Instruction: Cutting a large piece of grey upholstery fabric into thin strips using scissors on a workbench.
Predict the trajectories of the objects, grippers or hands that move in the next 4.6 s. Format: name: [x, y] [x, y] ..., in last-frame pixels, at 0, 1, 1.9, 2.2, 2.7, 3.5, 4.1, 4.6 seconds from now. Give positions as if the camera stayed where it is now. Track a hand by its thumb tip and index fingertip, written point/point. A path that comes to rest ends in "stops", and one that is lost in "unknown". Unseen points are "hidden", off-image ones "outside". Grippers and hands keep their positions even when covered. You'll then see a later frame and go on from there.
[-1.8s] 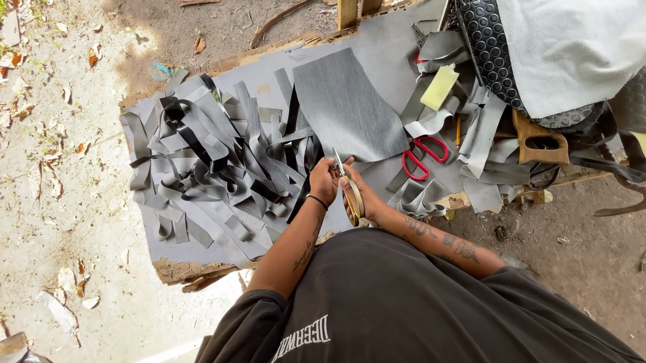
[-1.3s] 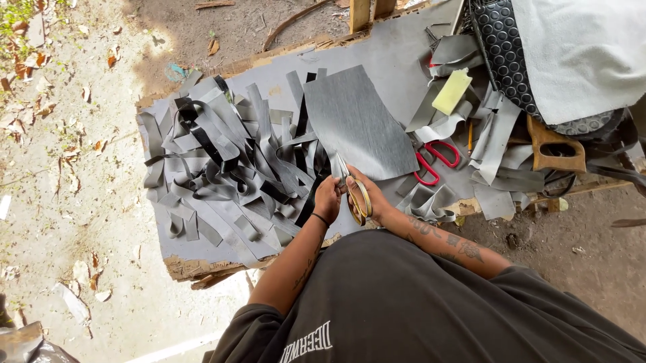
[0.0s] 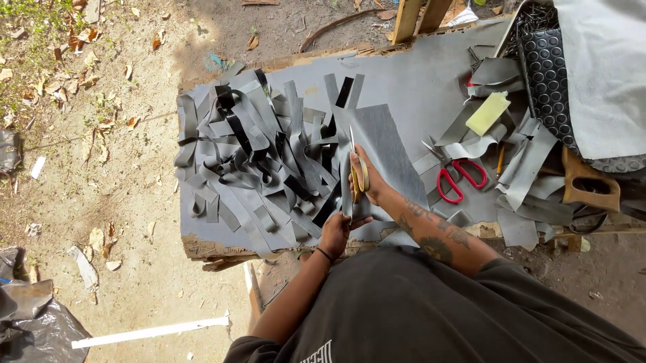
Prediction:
gold-handled scissors: [356, 164] [361, 123] [479, 203] [448, 194] [400, 188] [385, 186] [387, 170] [381, 165]
grey upholstery fabric sheet: [382, 166] [380, 175] [462, 95] [484, 7] [401, 99] [392, 106] [388, 108] [389, 122]
left hand: [347, 220]/[356, 213] [356, 218]/[358, 220] [425, 38]/[430, 33] [443, 23]/[438, 22] [379, 151]/[377, 147] [375, 153]/[373, 155] [376, 153]/[368, 161] [372, 168]/[369, 176]
right hand: [352, 152]/[355, 145] [356, 106]/[359, 104] [485, 193]/[479, 176] [441, 197]/[448, 168] [393, 182]/[401, 171] [383, 176]/[385, 163] [381, 160]/[384, 148] [379, 150]/[379, 141]

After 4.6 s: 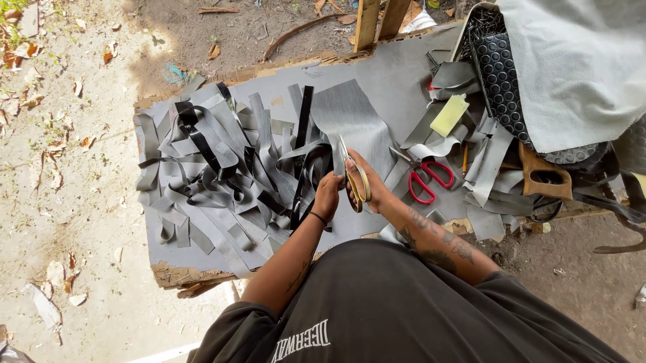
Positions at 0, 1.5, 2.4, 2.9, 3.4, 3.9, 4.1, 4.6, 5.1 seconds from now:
gold-handled scissors: [351, 173] [358, 145] [379, 150] [406, 184] [384, 196] [368, 193] [368, 194] [366, 200] [368, 185]
grey upholstery fabric sheet: [355, 131] [367, 168] [355, 171] [422, 59] [390, 106] [380, 122] [376, 124] [376, 124] [372, 130]
left hand: [343, 178]/[340, 186] [343, 223]/[333, 230] [319, 208]/[324, 207] [375, 62]/[381, 46] [365, 147]/[358, 146] [355, 166]/[357, 176] [357, 170]/[358, 181] [357, 169]/[354, 176] [355, 179]/[353, 187]
right hand: [348, 159]/[347, 149] [355, 132]/[359, 124] [377, 133]/[374, 127] [407, 176]/[403, 163] [382, 191]/[382, 182] [366, 183]/[367, 178] [366, 183]/[364, 179] [363, 188]/[363, 179] [368, 171]/[367, 164]

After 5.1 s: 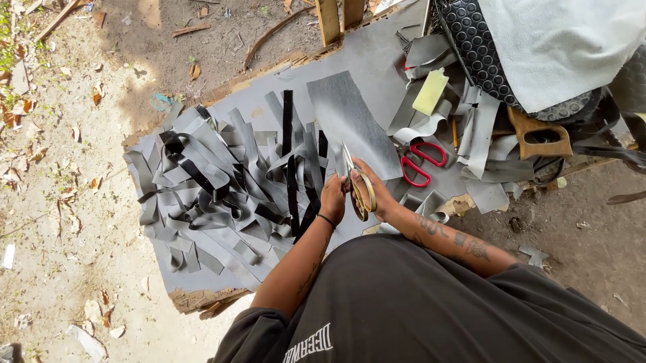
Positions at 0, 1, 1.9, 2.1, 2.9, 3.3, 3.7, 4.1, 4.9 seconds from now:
gold-handled scissors: [356, 183] [339, 164] [347, 142] [349, 132] [370, 145] [375, 164] [361, 191] [356, 191] [353, 193]
grey upholstery fabric sheet: [351, 126] [346, 152] [361, 181] [362, 183] [331, 187] [355, 68] [346, 102] [345, 116] [341, 120]
left hand: [344, 178]/[343, 186] [336, 203]/[336, 200] [347, 222]/[337, 234] [350, 223]/[346, 236] [302, 209]/[323, 194] [323, 81]/[322, 76] [333, 145]/[327, 142] [343, 162]/[337, 156] [339, 163]/[334, 173]
right hand: [352, 169]/[352, 160] [335, 151]/[332, 143] [343, 130]/[348, 120] [344, 121]/[348, 113] [365, 129]/[364, 125] [371, 158]/[369, 141] [350, 188]/[356, 169] [345, 184]/[352, 168] [348, 182]/[349, 167]

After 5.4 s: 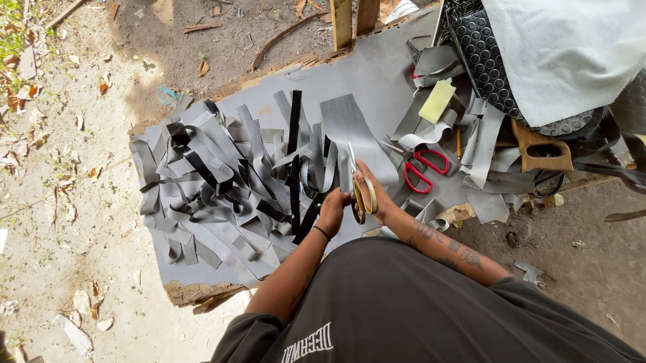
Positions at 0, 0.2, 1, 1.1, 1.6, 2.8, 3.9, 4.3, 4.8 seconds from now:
gold-handled scissors: [358, 184] [361, 178] [366, 149] [368, 142] [363, 131] [380, 175] [360, 192] [365, 177] [363, 166]
grey upholstery fabric sheet: [355, 141] [355, 142] [367, 172] [369, 180] [373, 186] [358, 46] [354, 113] [356, 122] [357, 134]
left hand: [348, 193]/[350, 197] [351, 199]/[352, 205] [359, 216]/[354, 227] [357, 216]/[350, 227] [352, 229]/[366, 219] [338, 95]/[324, 79] [350, 152]/[347, 161] [354, 164]/[349, 175] [352, 184]/[345, 194]
right hand: [356, 170]/[357, 159] [359, 164]/[359, 154] [364, 136]/[365, 126] [366, 130]/[367, 123] [360, 118]/[364, 109] [377, 172]/[374, 153] [355, 180]/[355, 166] [359, 164]/[364, 152] [360, 152]/[359, 142]

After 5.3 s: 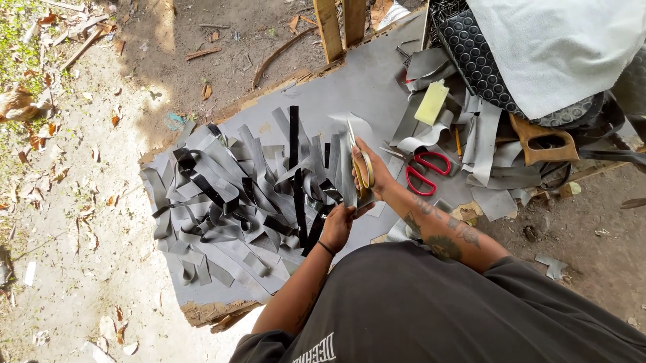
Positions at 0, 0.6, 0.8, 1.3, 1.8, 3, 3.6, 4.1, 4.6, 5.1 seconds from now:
gold-handled scissors: [358, 159] [365, 134] [370, 123] [401, 137] [393, 171] [372, 194] [370, 188] [370, 168] [371, 146] [386, 130]
grey upholstery fabric sheet: [355, 161] [371, 183] [379, 186] [365, 189] [350, 59] [363, 131] [356, 147] [363, 153] [370, 183] [383, 194]
left hand: [354, 208]/[357, 212] [360, 226]/[369, 223] [365, 231]/[378, 230] [341, 197]/[343, 172] [332, 88]/[321, 80] [364, 174]/[362, 173] [361, 201]/[361, 207] [361, 209]/[364, 215] [357, 223]/[367, 217] [357, 226]/[357, 231]
right hand: [355, 147]/[358, 139] [363, 122]/[367, 114] [368, 107]/[372, 99] [398, 121]/[400, 114] [381, 172]/[389, 147] [372, 182]/[375, 169] [365, 175]/[368, 166] [367, 157]/[368, 148] [368, 132]/[370, 126] [383, 116]/[386, 109]

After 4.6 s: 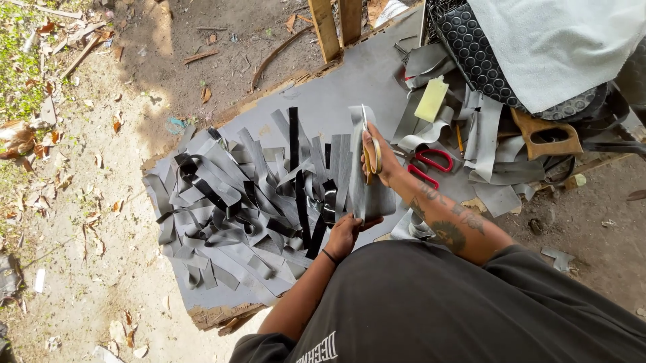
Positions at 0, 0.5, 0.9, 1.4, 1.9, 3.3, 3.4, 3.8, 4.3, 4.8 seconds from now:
gold-handled scissors: [369, 144] [384, 128] [392, 153] [379, 175] [363, 196] [360, 201] [361, 198] [360, 200] [371, 183] [378, 168]
grey upholstery fabric sheet: [370, 182] [384, 192] [334, 178] [284, 58] [335, 128] [331, 142] [334, 148] [335, 156] [355, 166] [369, 174]
left hand: [359, 222]/[369, 215] [359, 226]/[359, 230] [312, 191]/[319, 185] [280, 85]/[270, 77] [341, 161]/[333, 160] [344, 175]/[340, 182] [346, 182]/[343, 188] [349, 195]/[344, 202] [361, 216]/[358, 222] [375, 220]/[363, 230]
right hand: [366, 131]/[369, 124] [381, 114]/[384, 107] [387, 137]/[388, 134] [374, 165]/[374, 154] [354, 189]/[359, 181] [351, 186]/[350, 176] [355, 187]/[353, 178] [354, 189]/[354, 177] [367, 170]/[369, 160] [375, 160]/[378, 148]

